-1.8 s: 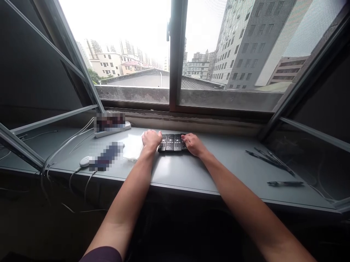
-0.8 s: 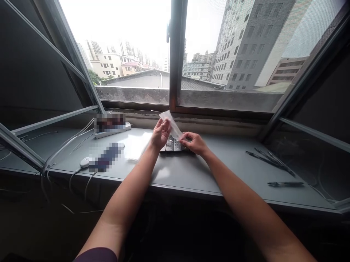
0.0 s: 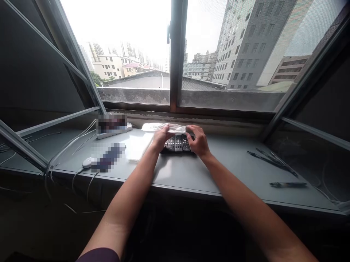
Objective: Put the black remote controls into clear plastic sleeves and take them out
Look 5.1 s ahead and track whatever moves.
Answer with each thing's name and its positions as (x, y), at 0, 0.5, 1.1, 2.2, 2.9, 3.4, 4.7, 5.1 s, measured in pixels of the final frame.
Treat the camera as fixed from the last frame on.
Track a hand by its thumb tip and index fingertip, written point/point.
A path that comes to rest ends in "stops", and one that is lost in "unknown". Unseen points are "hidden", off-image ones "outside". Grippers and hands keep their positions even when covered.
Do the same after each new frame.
left hand: (169, 125)/(170, 126) (173, 127)/(174, 128) (164, 125)/(167, 126) (149, 125)/(155, 123) (149, 124)/(153, 123) (152, 125)/(156, 124) (156, 121)/(164, 124) (155, 125)/(161, 124)
right hand: (188, 134)/(185, 126) (181, 139)/(178, 135) (177, 144)/(175, 133) (178, 145)/(174, 132) (178, 145)/(173, 137) (178, 144)/(174, 136) (180, 142)/(179, 129) (177, 146)/(174, 135)

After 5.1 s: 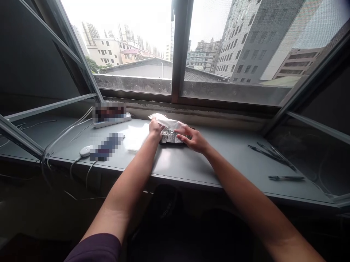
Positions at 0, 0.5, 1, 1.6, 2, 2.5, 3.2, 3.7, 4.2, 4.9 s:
clear plastic sleeve: (167, 122) (167, 123) (163, 125) (161, 122) (164, 124) (165, 123) (163, 127) (162, 127) (161, 127) (163, 124)
black remote control: (190, 135) (190, 135) (190, 135) (190, 135) (190, 135) (190, 135) (197, 130) (193, 125) (191, 127) (190, 126)
left hand: (155, 116)/(161, 115) (160, 114)/(166, 115) (152, 113)/(157, 114) (149, 113)/(156, 113) (146, 113)/(155, 113) (160, 115)/(163, 115) (159, 116)/(160, 116) (155, 117)/(159, 115) (152, 119)/(157, 115) (147, 118)/(156, 115)
right hand: (178, 137)/(175, 126) (178, 136)/(175, 124) (179, 134)/(175, 131) (179, 132)/(174, 124) (183, 136)/(178, 124) (194, 124)/(192, 126) (197, 131)/(198, 129) (196, 125)/(188, 126) (193, 124)/(190, 126) (194, 122)/(186, 126)

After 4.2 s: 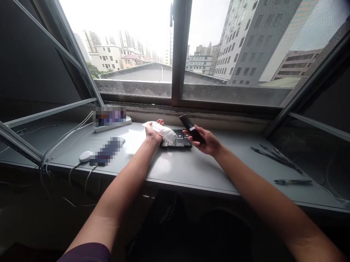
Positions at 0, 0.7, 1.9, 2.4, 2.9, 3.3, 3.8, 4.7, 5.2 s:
clear plastic sleeve: (161, 130) (163, 127) (163, 128) (163, 128) (163, 129) (164, 129) (162, 126) (154, 124) (154, 123)
black remote control: (192, 130) (191, 130) (190, 130) (192, 127) (190, 135) (188, 136) (191, 126) (184, 132) (183, 130)
left hand: (152, 122)/(158, 118) (147, 121)/(156, 118) (148, 121)/(157, 119) (148, 122)/(157, 119) (148, 121)/(157, 119) (148, 121)/(157, 119) (147, 120)/(153, 119) (142, 119)/(145, 119) (141, 120)/(145, 119)
right hand: (194, 127)/(191, 129) (195, 125)/(187, 128) (193, 130)/(190, 128) (189, 134)/(191, 127) (188, 135)/(189, 132) (188, 135)/(186, 135) (191, 128)/(190, 125) (189, 131)/(184, 127) (188, 131)/(186, 127)

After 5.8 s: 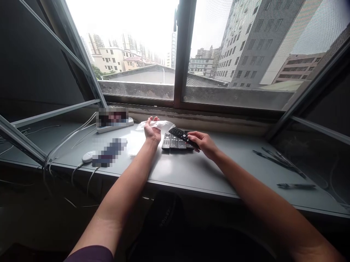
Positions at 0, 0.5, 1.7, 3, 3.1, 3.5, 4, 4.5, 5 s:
clear plastic sleeve: (157, 125) (158, 125) (163, 126) (167, 115) (167, 116) (165, 121) (173, 119) (169, 126) (162, 122)
black remote control: (184, 138) (185, 136) (184, 135) (178, 132) (177, 132) (177, 136) (179, 130) (175, 133) (174, 136)
left hand: (149, 119)/(151, 118) (148, 121)/(149, 119) (170, 121)/(170, 116) (183, 121)/(183, 121) (183, 121)/(183, 121) (174, 119)/(172, 120) (186, 127)/(187, 127) (161, 112)/(171, 113) (166, 115)/(166, 114)
right hand: (188, 136)/(186, 137) (190, 134)/(188, 135) (189, 135)/(186, 135) (182, 142)/(180, 142) (183, 142)/(181, 142) (184, 142)/(180, 144) (185, 139)/(182, 138) (181, 143)/(181, 143) (180, 145)/(180, 145)

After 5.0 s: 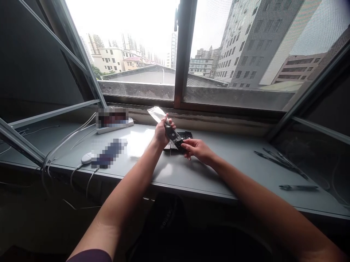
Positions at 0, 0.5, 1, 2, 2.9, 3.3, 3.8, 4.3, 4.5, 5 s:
clear plastic sleeve: (163, 122) (168, 125) (166, 129) (173, 136) (175, 137) (172, 133) (178, 132) (178, 132) (180, 135) (184, 138)
black remote control: (174, 137) (175, 133) (172, 137) (173, 137) (175, 137) (173, 134) (179, 134) (178, 133) (181, 136) (184, 139)
left hand: (166, 116)/(167, 114) (168, 117)/(170, 115) (165, 117)/(165, 114) (167, 120)/(167, 119) (169, 121)/(171, 118) (165, 121)/(166, 115) (177, 121)/(181, 118) (176, 120)/(176, 125) (180, 123)/(178, 131) (188, 128)/(186, 135)
right hand: (181, 146)/(181, 146) (182, 144)/(181, 141) (179, 153)/(177, 145) (179, 147)/(181, 141) (180, 145)/(183, 151) (182, 151)/(179, 142) (181, 145)/(175, 155) (181, 151)/(173, 153) (182, 158)/(174, 158) (183, 153)/(179, 157)

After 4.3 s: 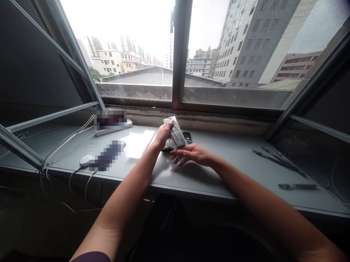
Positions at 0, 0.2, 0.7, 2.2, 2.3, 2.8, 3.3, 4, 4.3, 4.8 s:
clear plastic sleeve: (176, 132) (178, 136) (182, 139) (183, 129) (184, 130) (192, 130) (196, 140) stops
black remote control: (176, 134) (179, 137) (182, 139) (183, 130) (184, 130) (192, 132) (196, 141) stops
left hand: (174, 121)/(174, 126) (178, 124)/(176, 132) (186, 129)/(184, 136) (184, 126)/(188, 128) (185, 127)/(190, 128) (179, 124)/(179, 123) (180, 133)/(182, 132) (174, 134)/(172, 131) (167, 135)/(161, 130) (166, 134)/(161, 134)
right hand: (179, 152)/(171, 154) (180, 159)/(172, 159) (181, 153)/(178, 158) (188, 133)/(186, 131) (185, 137)/(186, 129) (192, 135)/(196, 126) (195, 145)/(200, 136) (188, 148)/(187, 140) (189, 143)/(188, 139) (190, 141)/(188, 139)

